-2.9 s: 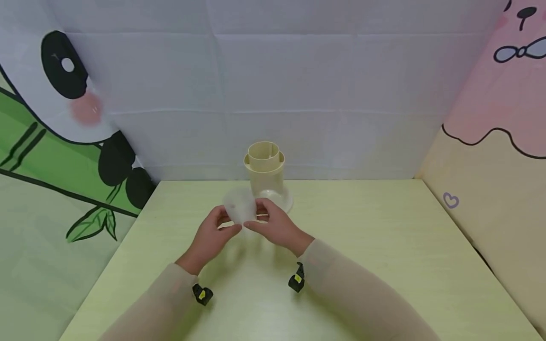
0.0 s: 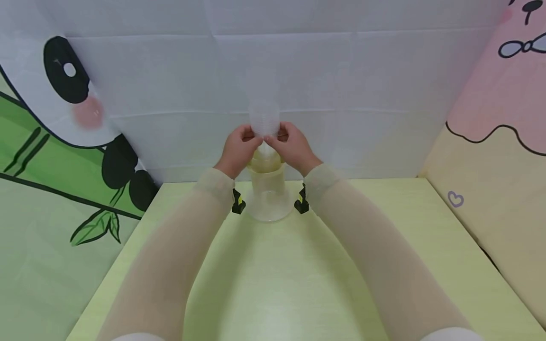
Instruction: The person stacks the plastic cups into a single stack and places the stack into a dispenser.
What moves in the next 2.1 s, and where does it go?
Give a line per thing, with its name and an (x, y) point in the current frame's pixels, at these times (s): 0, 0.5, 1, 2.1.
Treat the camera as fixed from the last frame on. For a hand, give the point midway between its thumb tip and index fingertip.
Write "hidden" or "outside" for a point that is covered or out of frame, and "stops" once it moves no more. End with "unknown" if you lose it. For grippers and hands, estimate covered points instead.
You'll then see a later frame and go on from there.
stack of translucent plastic cups: (265, 131) (265, 141) (265, 148) (266, 165)
left hand: (253, 133) (252, 140) (251, 146) (246, 150)
right hand: (262, 132) (262, 141) (261, 148) (271, 149)

